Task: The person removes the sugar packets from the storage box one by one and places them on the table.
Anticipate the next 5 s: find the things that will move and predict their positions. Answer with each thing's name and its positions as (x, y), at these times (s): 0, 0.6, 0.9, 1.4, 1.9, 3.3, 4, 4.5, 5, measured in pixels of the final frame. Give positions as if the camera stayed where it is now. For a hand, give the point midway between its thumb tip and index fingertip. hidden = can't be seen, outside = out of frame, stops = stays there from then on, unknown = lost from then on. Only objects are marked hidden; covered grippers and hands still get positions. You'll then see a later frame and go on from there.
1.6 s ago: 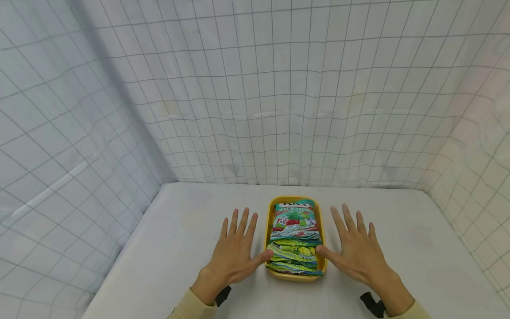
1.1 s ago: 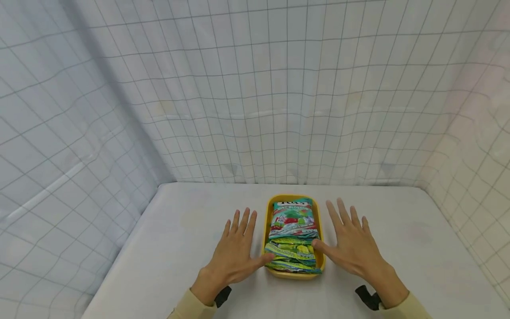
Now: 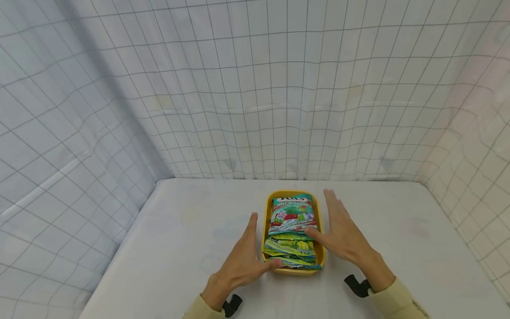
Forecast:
teal Fox's candy packet: (292, 214) (292, 214) (292, 214) (292, 214) (291, 214) (288, 213) (290, 214) (295, 209) (306, 206)
left hand: (260, 234) (262, 237) (263, 238) (265, 240) (271, 242) stops
right hand: (307, 209) (303, 205) (301, 202) (295, 203) (291, 206) (292, 208) (292, 207) (300, 203) (310, 201)

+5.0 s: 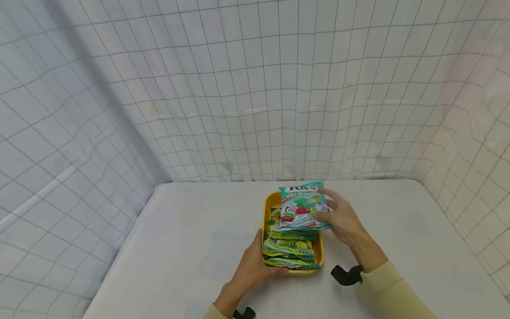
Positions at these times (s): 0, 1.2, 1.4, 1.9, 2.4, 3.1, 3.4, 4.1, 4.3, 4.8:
teal Fox's candy packet: (304, 206) (335, 203) (339, 203) (342, 208) (340, 213) (338, 214) (338, 215) (332, 218) stops
right hand: (308, 201) (340, 198) (344, 199) (348, 204) (343, 208) (342, 212) (342, 212) (349, 209) (349, 208) (347, 205)

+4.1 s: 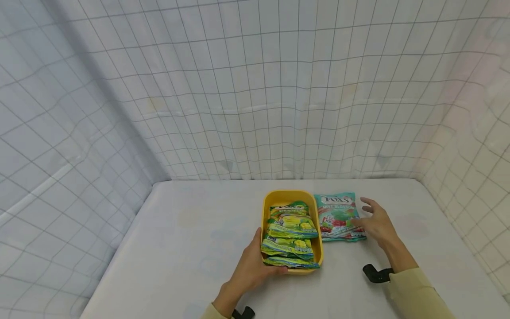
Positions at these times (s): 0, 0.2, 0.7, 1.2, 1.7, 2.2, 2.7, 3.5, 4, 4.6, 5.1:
right hand: (348, 209) (349, 207) (346, 204) (340, 200) (332, 198) (320, 197) (307, 199) (292, 202) (286, 205) (285, 206) (289, 208)

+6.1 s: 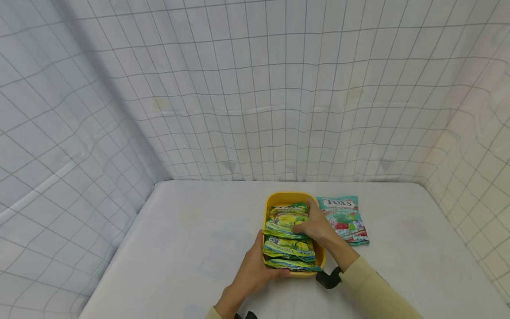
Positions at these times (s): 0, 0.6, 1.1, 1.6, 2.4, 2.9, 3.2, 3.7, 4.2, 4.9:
green and yellow Fox's candy packet: (288, 221) (287, 220) (288, 221) (291, 216) (303, 209) (320, 205) (328, 204) (342, 204) (352, 205) (367, 208)
right hand: (290, 213) (287, 213) (287, 212) (290, 209) (305, 202) (322, 198) (329, 197) (342, 197) (353, 198) (367, 202)

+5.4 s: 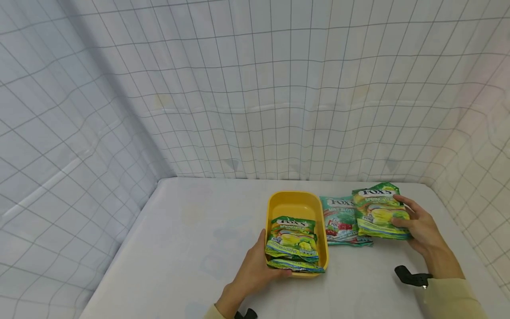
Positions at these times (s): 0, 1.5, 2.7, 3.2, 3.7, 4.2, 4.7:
green and yellow Fox's candy packet: (381, 212) (387, 220) (387, 222) stops
right hand: (381, 206) (389, 215) (390, 217) (392, 211) (386, 204) (375, 202) (359, 202)

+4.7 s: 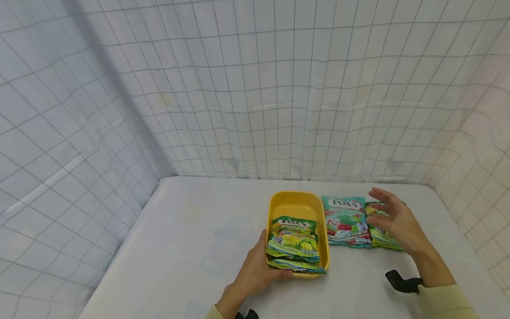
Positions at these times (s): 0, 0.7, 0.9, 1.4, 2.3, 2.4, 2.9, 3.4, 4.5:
right hand: (360, 203) (343, 198) (340, 199) (331, 199) (319, 199) (318, 200) (312, 204) (303, 209) (294, 227)

